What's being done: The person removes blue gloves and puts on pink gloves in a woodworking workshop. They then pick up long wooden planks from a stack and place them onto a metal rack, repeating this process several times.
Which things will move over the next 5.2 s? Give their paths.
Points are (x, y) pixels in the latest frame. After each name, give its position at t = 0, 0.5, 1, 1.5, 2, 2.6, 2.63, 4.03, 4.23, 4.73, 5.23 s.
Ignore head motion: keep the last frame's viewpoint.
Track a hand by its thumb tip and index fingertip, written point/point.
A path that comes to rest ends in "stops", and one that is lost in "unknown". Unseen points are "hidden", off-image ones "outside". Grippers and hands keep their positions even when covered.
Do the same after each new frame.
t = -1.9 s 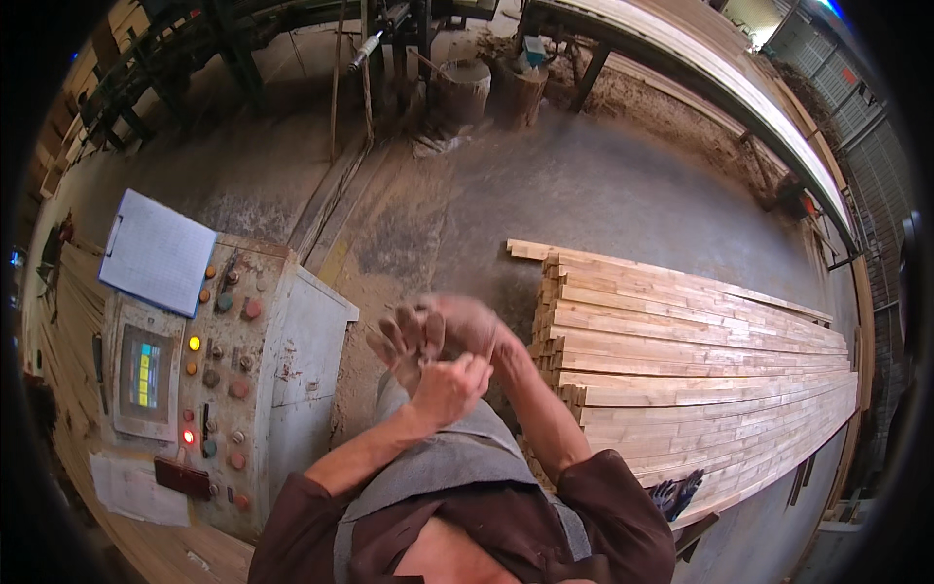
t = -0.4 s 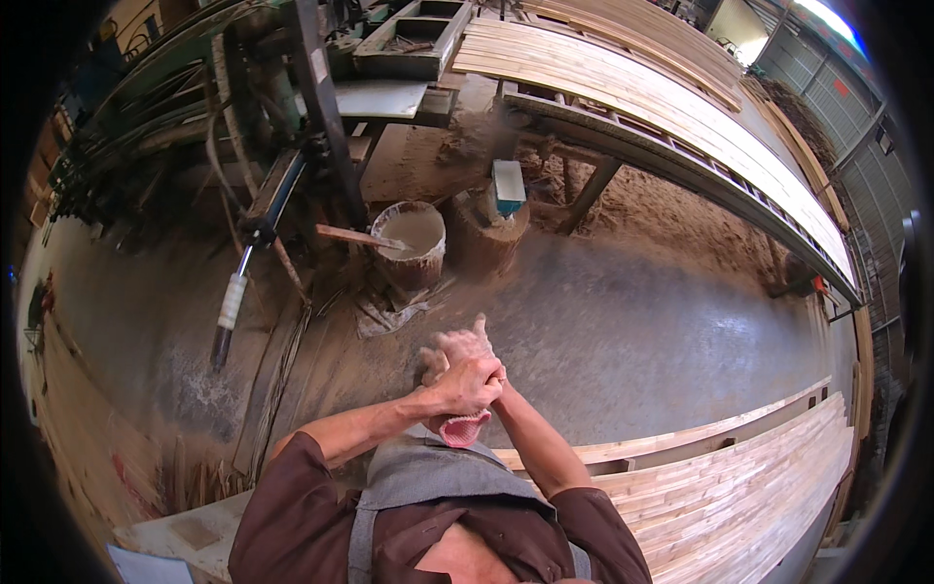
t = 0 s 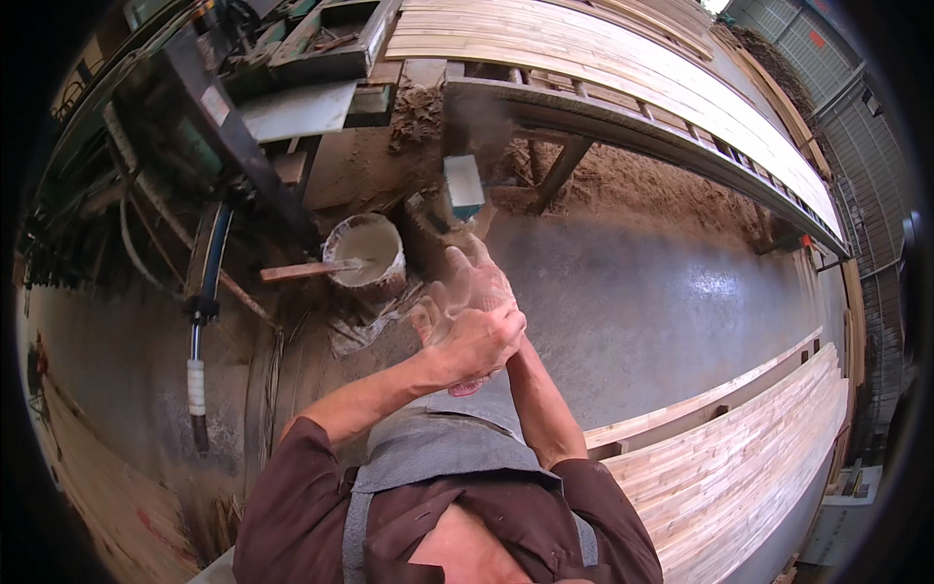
left hand: (519, 336)/(516, 330) (569, 258)/(560, 243) (591, 203)/(590, 194) (590, 164)/(590, 158) (562, 154)/(557, 152) (468, 138)/(463, 139) (461, 144)/(455, 147) (495, 311)/(500, 313) (484, 291)/(489, 294) (508, 297)/(511, 300) (478, 289)/(485, 292)
right hand: (452, 277)/(468, 241) (554, 182)/(534, 181) (565, 130)/(552, 130) (534, 147)/(502, 136) (503, 171)/(473, 167) (417, 102)/(407, 94) (416, 94)/(408, 85) (374, 81)/(374, 75) (375, 77)/(375, 67) (362, 85)/(363, 81) (398, 70)/(393, 60)

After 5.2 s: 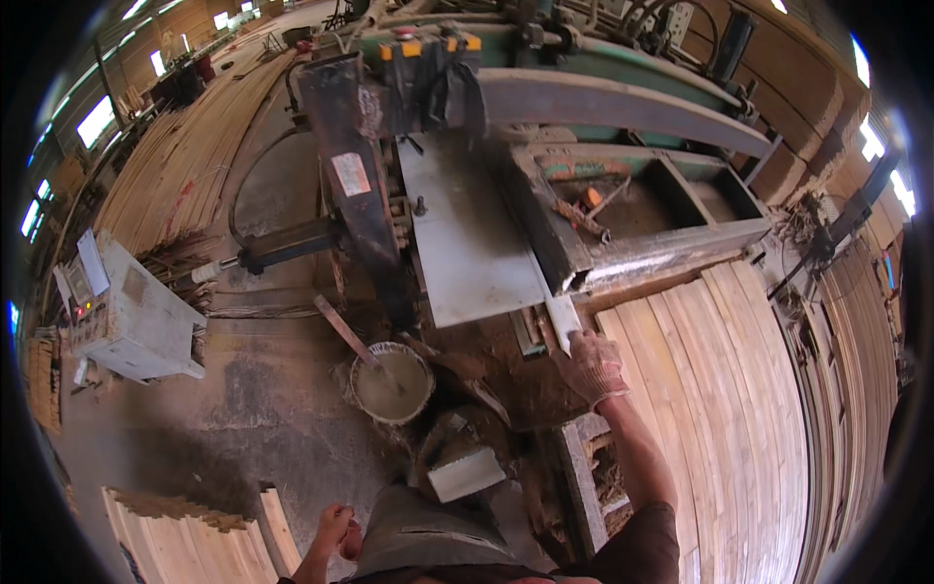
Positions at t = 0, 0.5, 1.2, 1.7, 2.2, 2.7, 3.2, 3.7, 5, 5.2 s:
left hand: (351, 508)/(353, 515) (301, 465)/(305, 478) (249, 493)/(260, 505) (174, 399)/(180, 404) (160, 281)/(162, 284) (198, 285)/(207, 280) (203, 285)/(210, 291) (190, 286)/(194, 292) (192, 274)/(195, 293) (191, 286)/(198, 297)
right hand: (556, 350)/(577, 330) (428, 29)/outside (328, 382)/(329, 376) (211, 363)/(216, 371) (187, 285)/(191, 287) (188, 287)/(192, 285) (192, 287)/(193, 299) (188, 292)/(193, 291) (191, 289)/(191, 304) (182, 287)/(189, 287)

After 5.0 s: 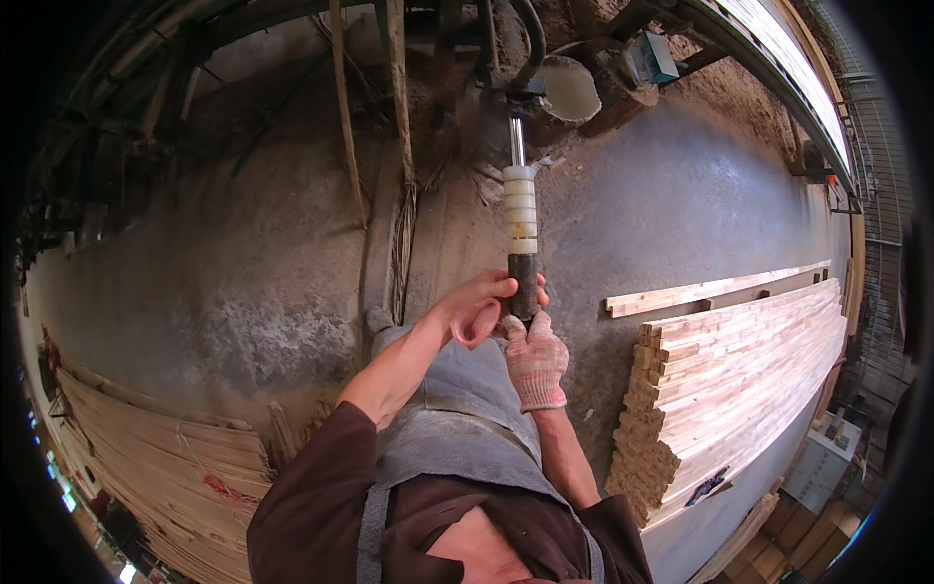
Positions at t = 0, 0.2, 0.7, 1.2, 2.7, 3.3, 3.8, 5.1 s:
left hand: (520, 282)/(541, 282) (531, 293)/(532, 288) (524, 287)/(531, 287) (140, 323)/(153, 323) (66, 388)/(66, 388) (51, 388)/(50, 384) unknown
right hand: (511, 318)/(527, 322) (539, 313)/(513, 317) (528, 324)/(533, 309) (227, 309)/(231, 302) (61, 392)/(63, 389) (50, 388)/(50, 385) unknown

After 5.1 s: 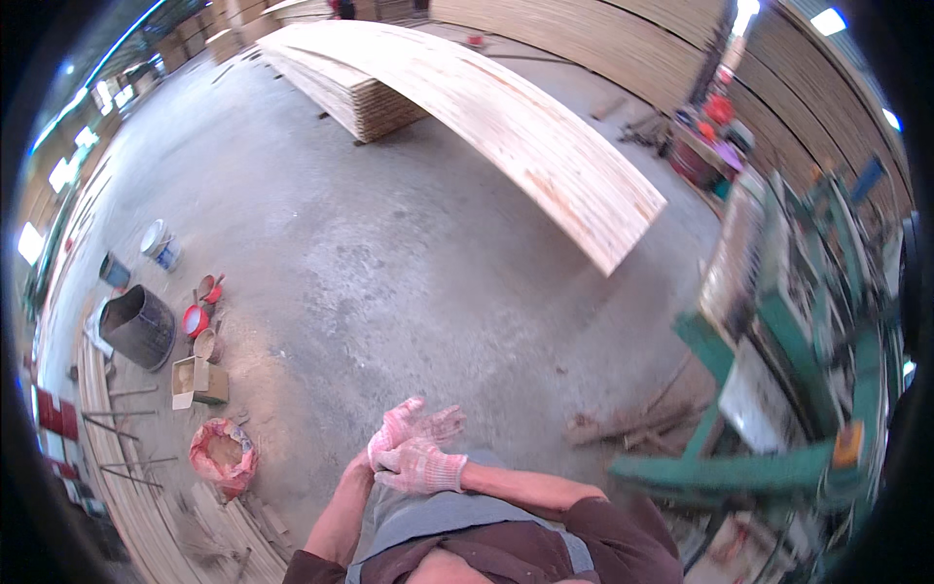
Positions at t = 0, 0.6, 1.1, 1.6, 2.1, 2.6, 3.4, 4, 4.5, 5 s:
large glued wooden panel: (460, 91) (460, 91) (472, 52) (429, 26) (432, 28) (427, 28) (455, 29) stops
left hand: (418, 400)/(456, 409) (385, 180)/(393, 185) (397, 147)/(406, 152) (365, 162)/(379, 170) (363, 119)/(369, 126) (369, 108)/(376, 115) (433, 78)/(432, 83) (425, 68)/(427, 74) stops
right hand: (383, 475)/(389, 466) (548, 233)/(545, 245) (506, 133)/(504, 137) (488, 108)/(489, 111) (463, 101)/(463, 104) (459, 91)/(459, 93) (452, 77)/(448, 80) (442, 71)/(440, 74) stops

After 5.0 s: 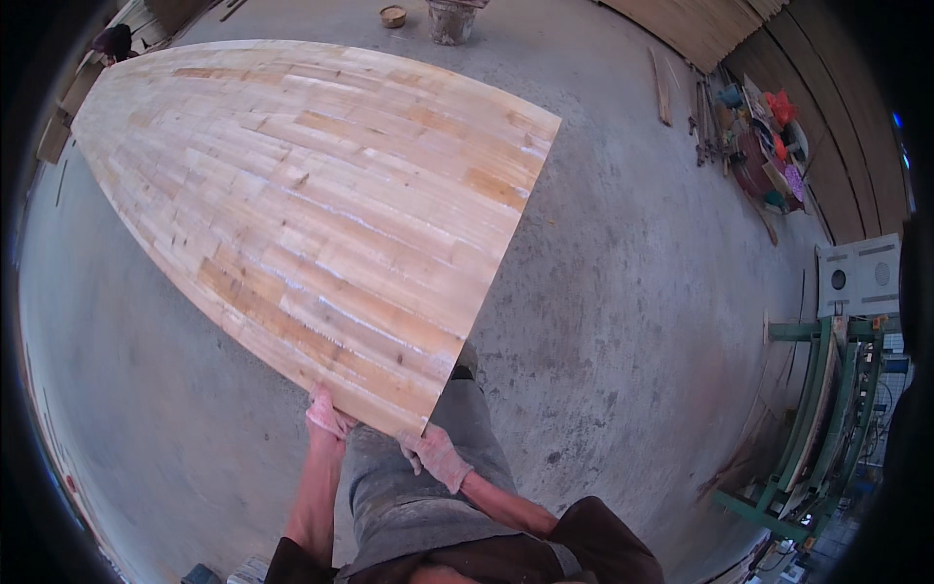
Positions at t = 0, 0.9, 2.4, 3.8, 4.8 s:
large glued wooden panel: (299, 190) (217, 151) (322, 163) (300, 204) (300, 204)
left hand: (322, 382)/(338, 385) (374, 362)/(384, 363) (319, 369)/(336, 376) (514, 545)/(507, 553) (668, 566)/(653, 570)
right hand: (403, 431)/(406, 442) (433, 401)/(433, 410) (426, 391)/(418, 406) outside/(476, 576) outside

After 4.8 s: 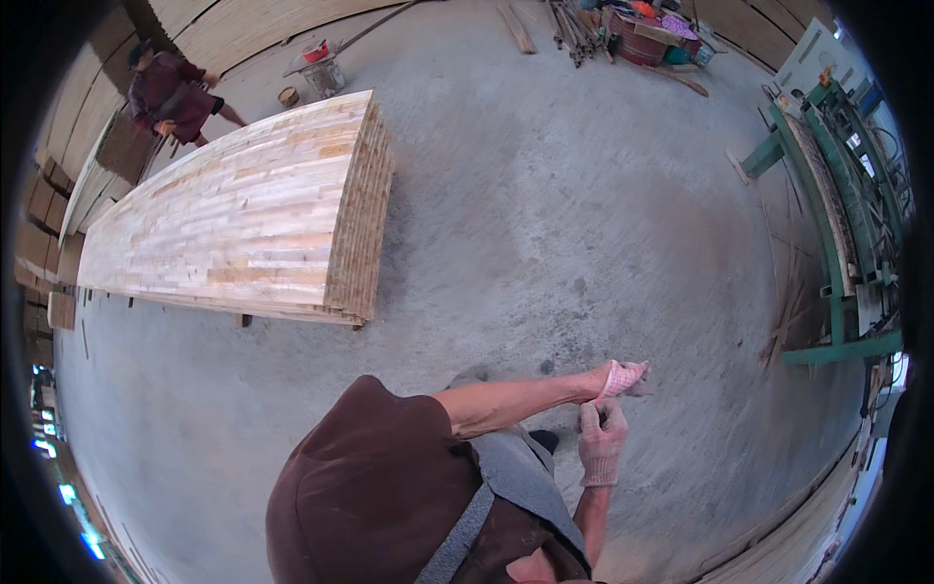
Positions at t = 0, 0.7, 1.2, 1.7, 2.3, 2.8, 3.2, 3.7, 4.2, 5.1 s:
left hand: (647, 366)/(643, 387) (714, 335)/(720, 338) (774, 340)/(783, 367) (825, 407)/(815, 422) (834, 441)/(829, 453) (850, 461)/(841, 469) (854, 461)/(854, 458) (850, 477)/(853, 472) (856, 481)/(852, 482) (867, 465)/(860, 470)
right hand: (589, 404)/(590, 414) (699, 402)/(701, 409) (753, 397)/(750, 399) (806, 440)/(802, 440) (827, 444)/(824, 447) (842, 466)/(839, 465) (849, 466)/(844, 469) (852, 470)/(848, 473) (847, 490)/(846, 490) (852, 485)/(852, 483)

